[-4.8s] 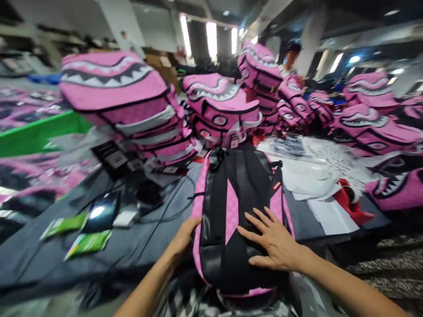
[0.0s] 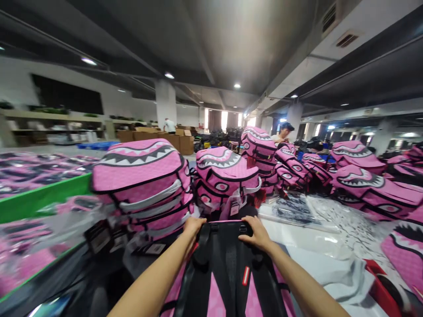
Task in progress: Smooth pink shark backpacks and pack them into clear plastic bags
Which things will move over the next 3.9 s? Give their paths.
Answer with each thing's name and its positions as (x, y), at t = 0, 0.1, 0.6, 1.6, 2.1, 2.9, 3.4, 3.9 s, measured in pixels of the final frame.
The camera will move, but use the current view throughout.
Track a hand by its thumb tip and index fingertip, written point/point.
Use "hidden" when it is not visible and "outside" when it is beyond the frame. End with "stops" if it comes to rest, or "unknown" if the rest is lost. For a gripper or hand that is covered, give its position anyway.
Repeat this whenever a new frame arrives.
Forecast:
pink shark backpack with black straps: (226, 275) (226, 270) outside (233, 298) (232, 291) (224, 291) (226, 305) outside
left hand: (208, 214)/(205, 220) (207, 215)/(207, 222) (218, 252)/(221, 239) (239, 262)/(235, 246) (237, 257)/(231, 248) outside (232, 297)/(236, 267) outside/(242, 310)
right hand: (238, 237)/(240, 220) (237, 238)/(239, 221) (242, 254)/(244, 239) (248, 226)/(243, 217) (252, 234)/(248, 225) (234, 271)/(229, 262) outside (243, 278)/(236, 263)

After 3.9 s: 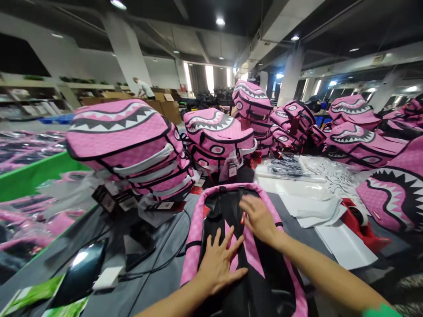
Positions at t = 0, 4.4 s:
pink shark backpack with black straps: (239, 251) (249, 197)

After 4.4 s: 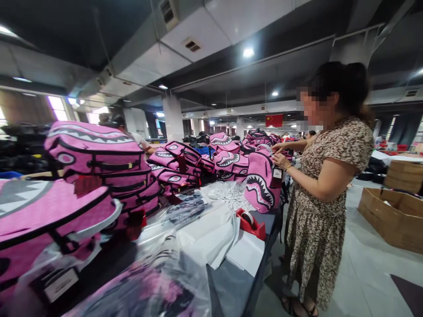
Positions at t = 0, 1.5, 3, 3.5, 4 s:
pink shark backpack with black straps: (126, 298) (126, 298) hidden outside outside
clear plastic bag: hidden (17, 249) hidden outside outside

